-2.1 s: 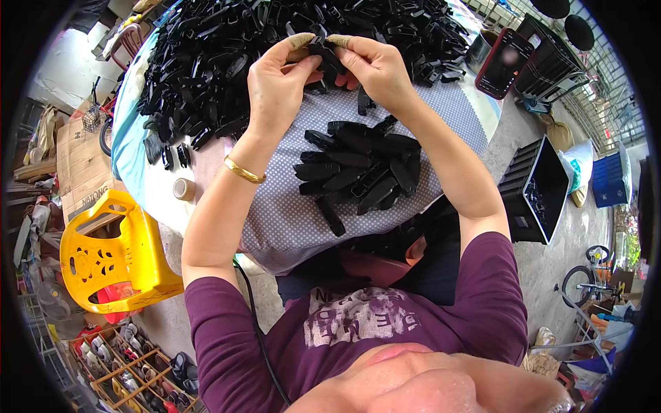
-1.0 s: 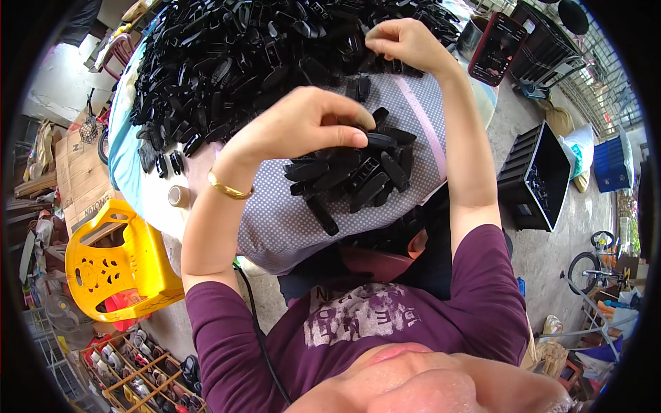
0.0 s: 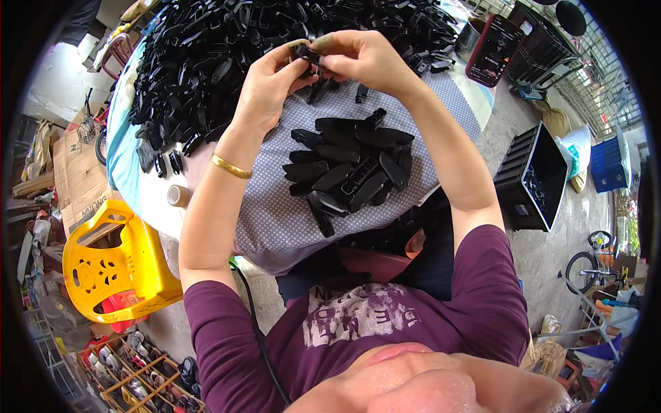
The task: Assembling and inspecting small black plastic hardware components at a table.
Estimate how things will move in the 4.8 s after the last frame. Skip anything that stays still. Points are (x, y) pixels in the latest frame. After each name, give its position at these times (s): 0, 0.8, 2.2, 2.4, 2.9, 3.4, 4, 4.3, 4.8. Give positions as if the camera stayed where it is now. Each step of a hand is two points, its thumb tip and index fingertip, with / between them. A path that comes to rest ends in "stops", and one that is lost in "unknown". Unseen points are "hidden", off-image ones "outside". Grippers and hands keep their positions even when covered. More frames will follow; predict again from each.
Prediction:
black plastic clip: (305, 54) (307, 52) (374, 141) (374, 157) stops
black plastic clip: hidden hidden hidden (328, 87) (306, 50) (305, 47) (314, 58) (308, 55) (335, 99)
left hand: (304, 57)/(309, 44) (296, 47)/(299, 33) (377, 126)/(377, 102) (334, 95)/(324, 77) (287, 49)/(293, 38) (299, 52)/(302, 34) (301, 49)/(303, 34) (293, 46)/(303, 31) (372, 151)/(381, 121)
right hand: (321, 61)/(308, 46) (320, 48)/(308, 40) (346, 26)/(345, 15) (345, 27)/(346, 19) (315, 52)/(313, 38) (309, 59)/(306, 35) (303, 66)/(307, 44) (294, 79)/(301, 68) (397, 10)/(396, 11)

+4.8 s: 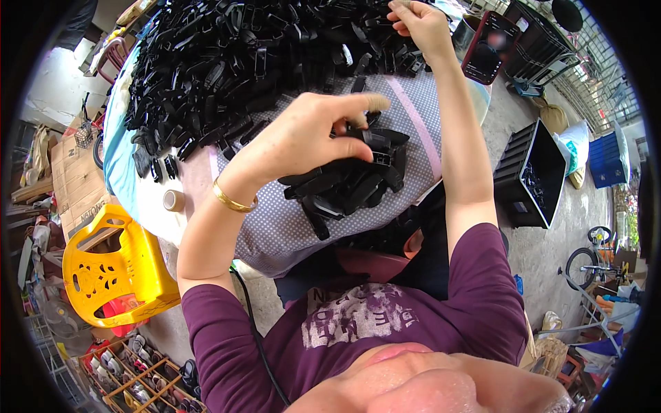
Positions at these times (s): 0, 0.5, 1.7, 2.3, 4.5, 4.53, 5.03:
black plastic clip: (327, 101) (352, 144) (352, 144) (352, 144) hidden hidden hidden
black plastic clip: hidden (360, 85) (300, 52) (298, 61) (329, 162) stops
left hand: (365, 153)/(373, 122) (362, 90)/(357, 66) (291, 51)/(289, 37) (288, 49)/(295, 39) (282, 62)/(285, 45) (285, 62)/(287, 45) (287, 52)/(291, 39)
right hand: (389, 8)/(388, 10) (378, 23)/(372, 16) (304, 52)/(304, 47) (306, 87)/(297, 76) (301, 54)/(294, 51) (302, 53)/(295, 51) (298, 57)/(302, 47)

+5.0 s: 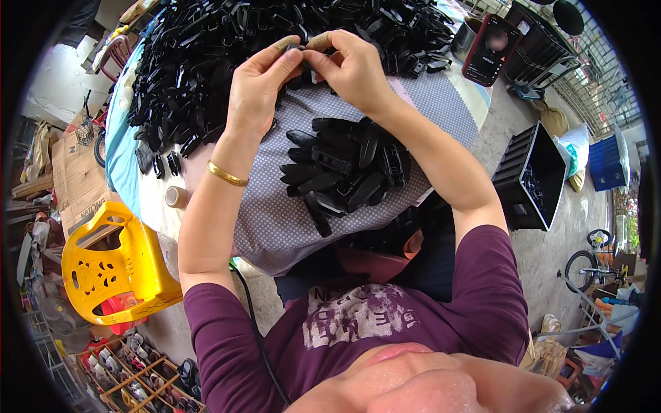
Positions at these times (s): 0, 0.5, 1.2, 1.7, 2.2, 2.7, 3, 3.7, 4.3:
black plastic clip: (302, 56) (298, 56) (346, 139) stops
black plastic clip: hidden hidden hidden (271, 93) (277, 54) (295, 53) (299, 42) stops
black plastic clip half: hidden hidden hidden (350, 83) (317, 48) (304, 37) hidden hidden hidden
left hand: (292, 52)/(296, 39) (279, 44)/(294, 34) (329, 95)/(327, 69) (265, 101)/(273, 81) (258, 47)/(270, 40) (300, 61)/(293, 42) (293, 53)/(289, 40) (282, 51)/(287, 34) (285, 52)/(290, 34)
right hand: (303, 56)/(307, 47) (296, 79)/(298, 65) (335, 90)/(343, 73) (356, 89)/(350, 69) (323, 54)/(303, 41) (317, 38)/(305, 28) (320, 37)/(309, 27) (309, 60)/(306, 39) (303, 63)/(304, 39)

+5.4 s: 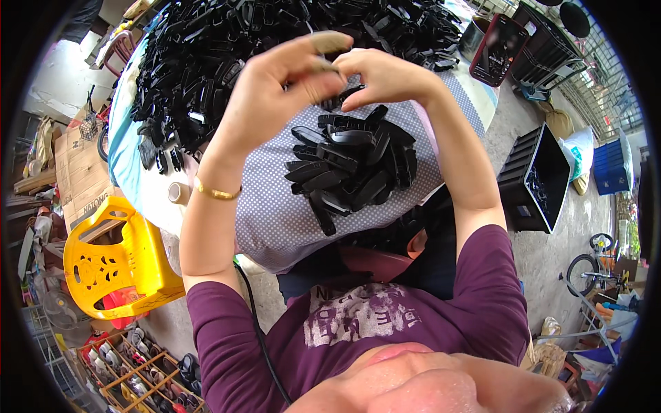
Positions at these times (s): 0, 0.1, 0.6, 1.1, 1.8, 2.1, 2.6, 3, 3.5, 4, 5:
black plastic clip: hidden hidden (315, 80) (308, 52) (306, 52) (307, 48) (306, 57) (344, 107) (377, 156) stops
black plastic clip: hidden hidden hidden hidden hidden hidden hidden hidden hidden (299, 77) (312, 44)
left hand: (326, 78)/(334, 57) (349, 133)/(361, 107) (317, 93)/(302, 73) (304, 58)/(293, 35) (297, 53)/(289, 30) (291, 47)/(287, 25) (286, 47)/(301, 32) (337, 84)/(341, 40) (321, 82)/(332, 58) (299, 53)/(316, 58) (293, 47)/(304, 40)
right hand: (340, 110)/(322, 86) (340, 115)/(321, 98) (334, 80)/(334, 72) (325, 44)/(309, 39) (316, 47)/(307, 36) (307, 57)/(308, 41) (302, 80)/(314, 65) (358, 96)/(350, 68) (335, 71)/(316, 33) (419, 25)/(418, 8) (322, 55)/(312, 34)

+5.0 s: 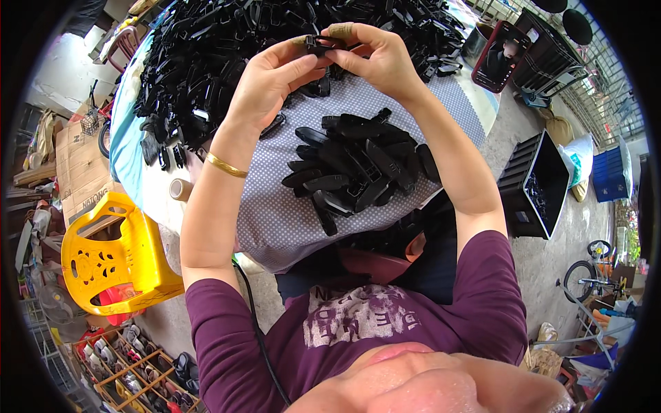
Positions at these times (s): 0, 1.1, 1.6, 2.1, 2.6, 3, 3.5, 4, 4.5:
black plastic clip: (321, 45) (318, 51) (345, 108) (367, 159) stops
black plastic clip: hidden hidden hidden hidden (342, 41) (319, 58) (315, 56) (313, 56) (331, 111)
left hand: (302, 48)/(313, 41) (298, 43)/(306, 30) (345, 102)/(351, 79) (306, 109)/(298, 95) (336, 97)/(345, 81) (311, 59)/(306, 40) (304, 53)/(305, 37) (294, 47)/(308, 35) (270, 124)/(272, 100)
right hand: (330, 57)/(321, 35) (310, 71)/(309, 53) (335, 77)/(322, 68) (314, 89)/(307, 77) (340, 33)/(332, 24) (325, 50)/(315, 44) (321, 52)/(315, 43) (307, 80)/(318, 73) (339, 118)/(333, 107)

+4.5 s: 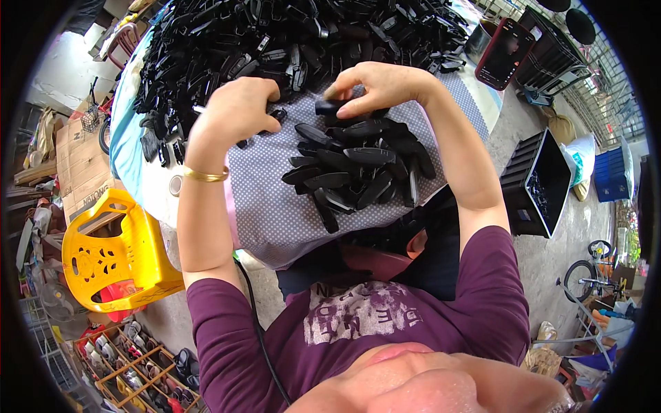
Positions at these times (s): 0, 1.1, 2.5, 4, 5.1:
black plastic clip: (275, 117) (311, 51) (310, 55) hidden hidden
left hand: (269, 121)/(270, 96) (307, 59)/(300, 50) (301, 43)/(307, 34) (294, 50)/(300, 35) (362, 109)/(363, 95)
right hand: (339, 114)/(332, 102) (328, 57)/(324, 34) (316, 79)/(311, 62) (314, 57)/(311, 36) (412, 39)/(412, 22)

